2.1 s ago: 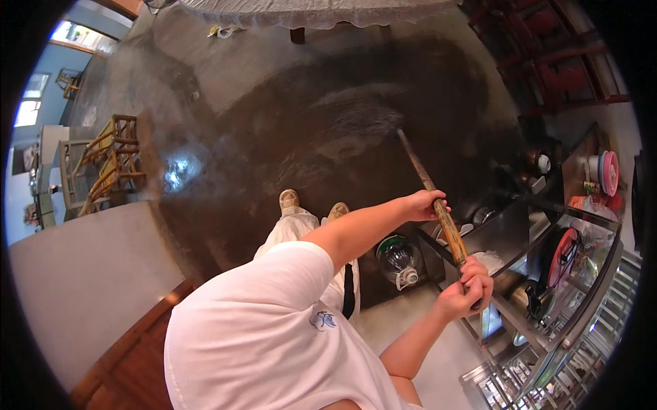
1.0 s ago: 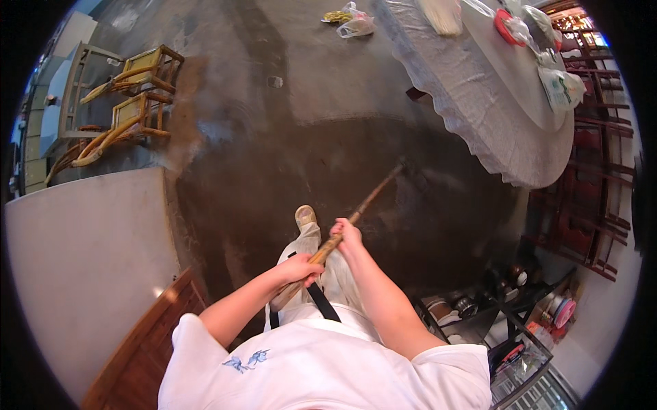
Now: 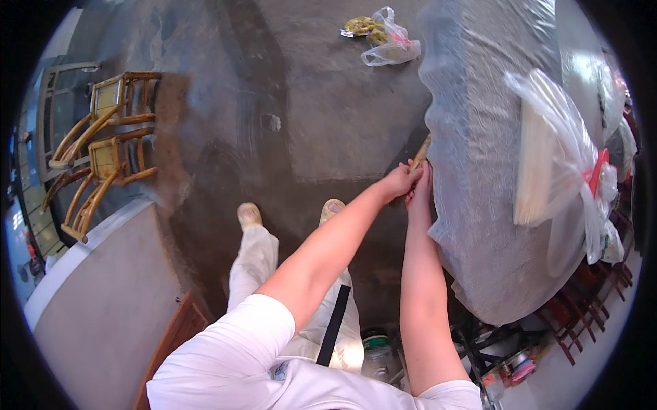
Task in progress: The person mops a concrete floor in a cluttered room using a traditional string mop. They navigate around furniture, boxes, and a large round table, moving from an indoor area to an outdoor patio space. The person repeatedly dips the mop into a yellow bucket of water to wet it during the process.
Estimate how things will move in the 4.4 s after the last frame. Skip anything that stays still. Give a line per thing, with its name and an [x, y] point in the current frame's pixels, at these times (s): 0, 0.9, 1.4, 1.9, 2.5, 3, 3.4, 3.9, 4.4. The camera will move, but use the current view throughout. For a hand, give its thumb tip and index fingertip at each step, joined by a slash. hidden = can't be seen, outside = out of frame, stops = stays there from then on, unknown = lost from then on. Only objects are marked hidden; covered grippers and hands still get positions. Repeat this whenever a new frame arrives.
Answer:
wooden-handled string mop: [422, 152] [182, 124] outside outside hidden hidden hidden hidden hidden
left hand: [424, 173]/[418, 186] [90, 273]/[92, 269] [186, 52]/[187, 52] outside outside outside unknown
right hand: [427, 162]/[412, 161] [147, 179]/[149, 185] [241, 20]/[240, 29] outside unknown

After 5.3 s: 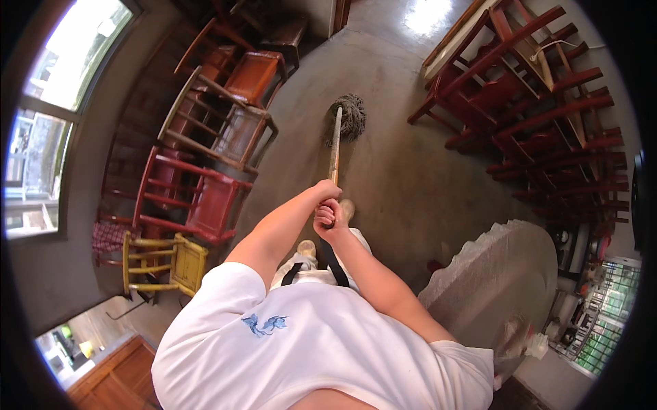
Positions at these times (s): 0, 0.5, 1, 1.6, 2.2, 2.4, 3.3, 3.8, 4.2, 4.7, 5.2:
wooden-handled string mop: [335, 156] [364, 65] [375, 14] outside outside outside outside outside outside stops
left hand: [339, 196]/[332, 198] [365, 102]/[358, 107] [379, 40]/[372, 44] [402, 5]/[398, 9] outside outside outside outside stops
right hand: [325, 201]/[333, 210] [358, 86]/[368, 93] [371, 22]/[377, 25] outside outside outside outside outside outside outside outside

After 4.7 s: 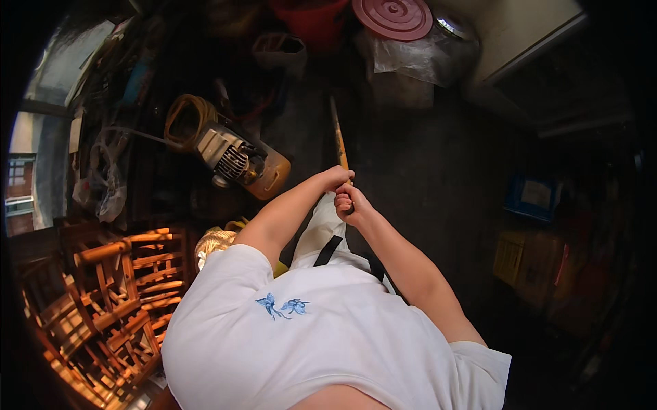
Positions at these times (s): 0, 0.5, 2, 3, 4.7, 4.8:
wooden-handled string mop: [339, 141] [363, 105] [537, 175] [572, 182] [597, 174] [592, 176]
left hand: [352, 176]/[350, 182] [371, 131]/[371, 135] [505, 166]/[505, 169] [560, 182]/[559, 184] [588, 173]/[588, 173] [585, 176]/[584, 175]
right hand: [338, 188]/[347, 193] [370, 159]/[375, 161] [580, 188]/[577, 193] [584, 189]/[585, 191] [605, 172]/[606, 175] [599, 173]/[601, 176]

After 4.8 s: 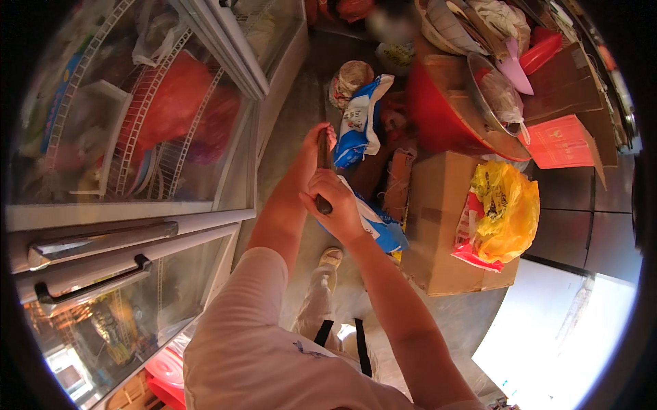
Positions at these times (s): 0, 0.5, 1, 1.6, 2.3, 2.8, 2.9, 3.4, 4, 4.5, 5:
wooden-handled string mop: [323, 149] [335, 225] [363, 354] [334, 389] [408, 402] [482, 374] [493, 367] [534, 326] [576, 259] [589, 208] [574, 231]
left hand: [327, 122]/[326, 127] [335, 203]/[333, 209] [359, 314]/[359, 317] [325, 358]/[328, 360] [397, 377]/[400, 379] [461, 350]/[465, 353] [473, 343]/[476, 346] [511, 312]/[515, 313] [553, 250]/[555, 250] [574, 197]/[574, 199] [558, 217]/[558, 218]
right hand: [307, 194]/[316, 194] [346, 295]/[353, 300] [409, 390]/[408, 394] [365, 409]/outside outside [522, 380]/[520, 384] [533, 371]/[531, 375] [570, 319]/[568, 324] [604, 255]/[604, 260] [606, 221]/[606, 223] [592, 248]/[591, 250]

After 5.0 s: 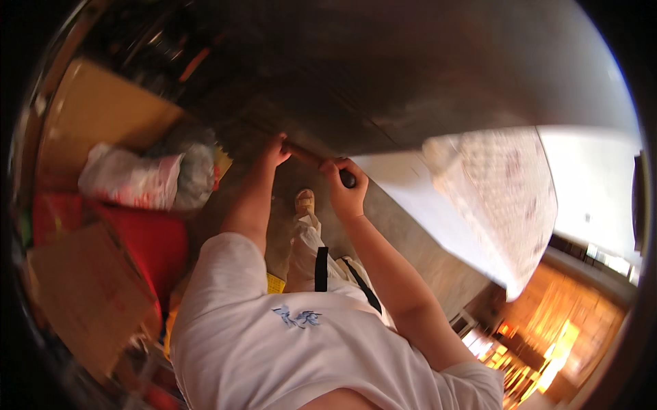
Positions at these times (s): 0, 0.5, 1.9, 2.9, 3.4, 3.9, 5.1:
wooden-handled string mop: [293, 150] [403, 266] [386, 334] [413, 368] [425, 380] [384, 398] [464, 368]
left hand: [281, 134]/[281, 137] [385, 235]/[384, 238] [373, 309]/[372, 312] [407, 349]/[405, 349] [417, 373]/[415, 374] [382, 374]/[380, 374] [457, 349]/[457, 349]
right hand: [326, 166]/[329, 172] [445, 309]/[440, 311] [416, 384]/[417, 381] [429, 399]/[427, 397] outside outside [481, 386]/[478, 387]

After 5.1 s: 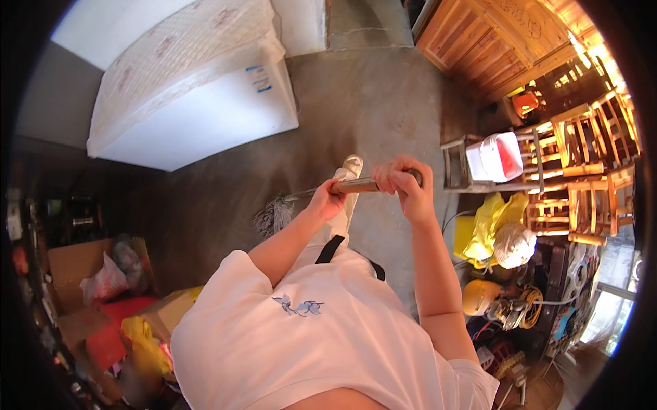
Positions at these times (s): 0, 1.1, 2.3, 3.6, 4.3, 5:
wooden-handled string mop: [337, 189] [481, 78] outside outside outside outside
left hand: [336, 178]/[338, 179] [471, 102]/[470, 105] outside outside outside outside
right hand: [394, 175]/[397, 184] [511, 57]/[510, 60] outside outside outside outside

